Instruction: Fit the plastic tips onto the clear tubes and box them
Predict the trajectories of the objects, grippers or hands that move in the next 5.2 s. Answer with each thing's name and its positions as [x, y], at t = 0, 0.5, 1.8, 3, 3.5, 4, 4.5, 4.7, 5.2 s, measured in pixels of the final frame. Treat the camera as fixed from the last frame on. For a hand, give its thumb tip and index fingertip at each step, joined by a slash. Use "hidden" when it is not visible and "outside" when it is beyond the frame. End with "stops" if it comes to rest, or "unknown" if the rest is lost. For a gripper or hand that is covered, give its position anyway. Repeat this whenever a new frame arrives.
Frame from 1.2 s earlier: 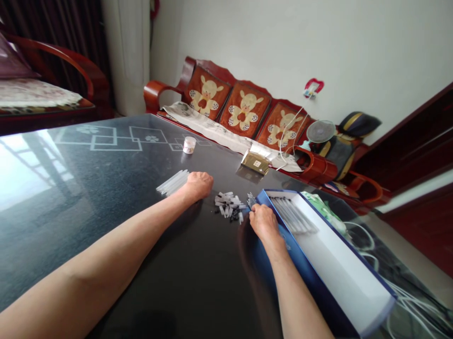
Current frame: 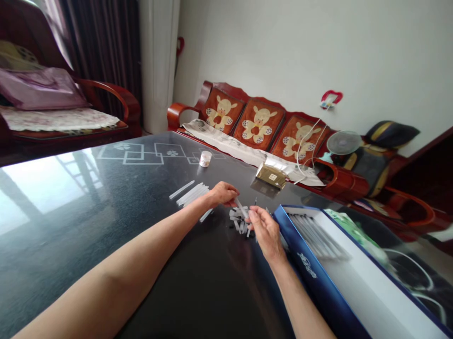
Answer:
clear plastic pen tube: [241, 207] [238, 197] [246, 206] [243, 196] [250, 207] [251, 209] [250, 210] [242, 209] [241, 208]
left hand: [236, 195]/[241, 195] [252, 212]/[254, 212] [254, 208]/[249, 213] [245, 198]/[253, 192] [252, 208]/[253, 209] [252, 212]/[254, 213] [256, 212]/[251, 216] [258, 218]/[253, 219] [257, 217]/[253, 218]
right hand: [250, 213]/[249, 209] [257, 212]/[258, 209] [277, 207]/[276, 204] [236, 224]/[231, 222] [262, 211]/[263, 209] [259, 212]/[261, 210] [260, 211]/[258, 213] [264, 213]/[260, 223] [263, 214]/[257, 220]

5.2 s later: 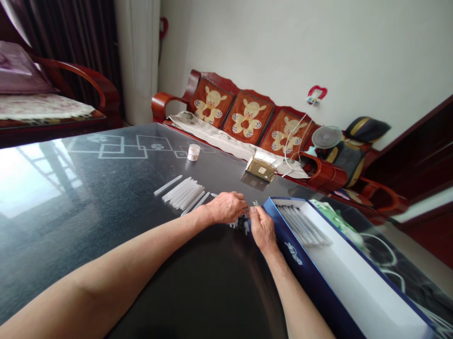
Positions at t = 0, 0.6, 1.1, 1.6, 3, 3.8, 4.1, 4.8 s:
clear plastic pen tube: [231, 202] [231, 202] [231, 202] [231, 202] [241, 192] [245, 206] stops
left hand: [246, 210]/[243, 212] [246, 211]/[243, 212] [246, 210]/[243, 213] [245, 210]/[242, 213] [241, 193]/[242, 198] [244, 208]/[245, 215] [246, 208]/[239, 218] [242, 208]/[238, 209]
right hand: [252, 207]/[247, 213] [253, 207]/[247, 216] [253, 207]/[247, 217] [251, 208]/[246, 214] [248, 215]/[249, 220] [254, 205]/[257, 203] [254, 204]/[255, 202] [252, 205]/[253, 205]

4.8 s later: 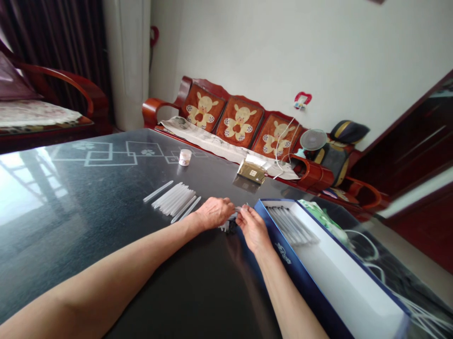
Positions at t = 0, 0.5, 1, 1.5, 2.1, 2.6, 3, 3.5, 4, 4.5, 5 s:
clear plastic pen tube: [234, 210] [249, 207] hidden hidden hidden hidden hidden hidden hidden hidden hidden
left hand: [232, 212]/[228, 213] [233, 209]/[240, 201] [227, 201]/[232, 198] [182, 180]/[186, 179] [166, 191]/[166, 187] [172, 194]/[171, 190] [173, 194]/[172, 191] [166, 195]/[171, 198] [168, 200]/[168, 201] [162, 188]/[161, 190] [154, 183]/[149, 182]
right hand: [241, 208]/[242, 208] [263, 214]/[257, 212] [305, 230]/[299, 230] [277, 223]/[269, 218] [245, 242]/[239, 236] stops

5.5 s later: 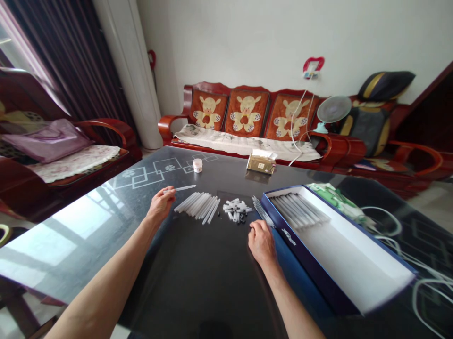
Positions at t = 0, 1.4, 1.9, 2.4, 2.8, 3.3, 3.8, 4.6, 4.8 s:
clear plastic pen tube: [184, 188] [211, 225] [210, 226] [210, 224] [210, 227] [209, 226] [206, 222] [210, 225] [206, 225]
thin pen refill: hidden hidden hidden hidden hidden [255, 209] [247, 214] [247, 220] hidden
left hand: [176, 191]/[173, 189] [230, 223]/[228, 225] [229, 222]/[227, 224] [229, 223]/[227, 224] [227, 222]/[231, 215] [227, 222]/[229, 217] [228, 218]/[227, 216] [231, 224]/[233, 224] [229, 223]/[230, 223]
right hand: [254, 230]/[249, 227] [260, 226]/[255, 222] [260, 221]/[257, 216] [259, 216]/[258, 217] [258, 213]/[257, 201] [263, 214]/[255, 209] [252, 214]/[247, 214] [236, 218]/[234, 215] [253, 215]/[252, 213]

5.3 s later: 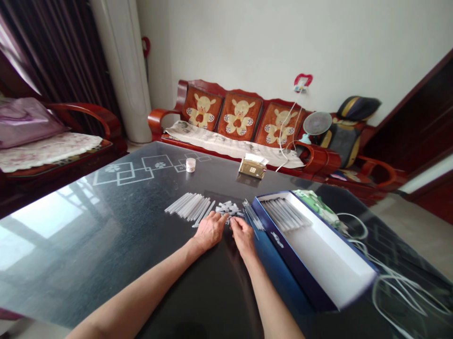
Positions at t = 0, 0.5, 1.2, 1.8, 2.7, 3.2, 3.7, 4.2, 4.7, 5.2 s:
clear plastic pen tube: [205, 224] [209, 218] [214, 214] [224, 210] [215, 213] [213, 213] [213, 215] [220, 213] [228, 212] [230, 214]
left hand: [223, 221]/[229, 216] [224, 212]/[226, 210] [226, 211]/[226, 205] [227, 212]/[227, 209] [225, 211]/[225, 206] [224, 210]/[224, 206] [225, 211]/[226, 209] [227, 213]/[230, 211] [229, 215]/[230, 213] [230, 216]/[232, 214]
right hand: [232, 219]/[231, 218] [243, 215]/[239, 213] [236, 210]/[238, 203] [235, 209]/[236, 207] [245, 207]/[245, 203] [250, 213]/[247, 211] [241, 221]/[240, 223] [235, 212]/[234, 210] [233, 213]/[232, 211] [234, 213]/[232, 215]

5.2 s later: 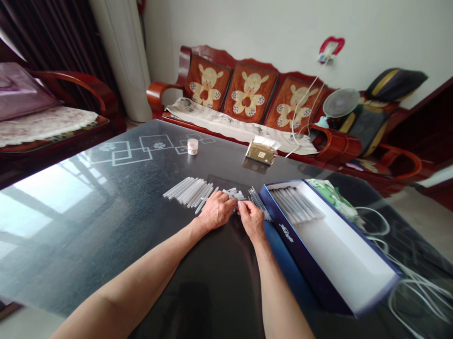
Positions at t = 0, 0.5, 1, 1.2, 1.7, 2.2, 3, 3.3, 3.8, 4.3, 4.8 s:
clear plastic pen tube: [234, 202] [235, 202] [235, 202] [236, 201] [236, 202] [233, 188] [224, 188] [223, 195] [233, 200] [235, 202] [224, 195]
left hand: [235, 206]/[237, 202] [235, 206]/[237, 204] [236, 206]/[237, 203] [237, 208]/[238, 204] [236, 207]/[238, 204] [230, 192]/[229, 197] [227, 190]/[227, 185] [229, 196]/[230, 188] [235, 204]/[237, 197] [235, 206]/[238, 200] [229, 198]/[230, 191]
right hand: [239, 203]/[237, 204] [241, 203]/[237, 206] [241, 204]/[238, 206] [244, 202]/[240, 211] [243, 202]/[239, 211] [254, 198]/[249, 200] [243, 211]/[241, 211] [242, 214]/[239, 213] [247, 201]/[247, 198] [242, 203]/[243, 199] [242, 210]/[238, 208]

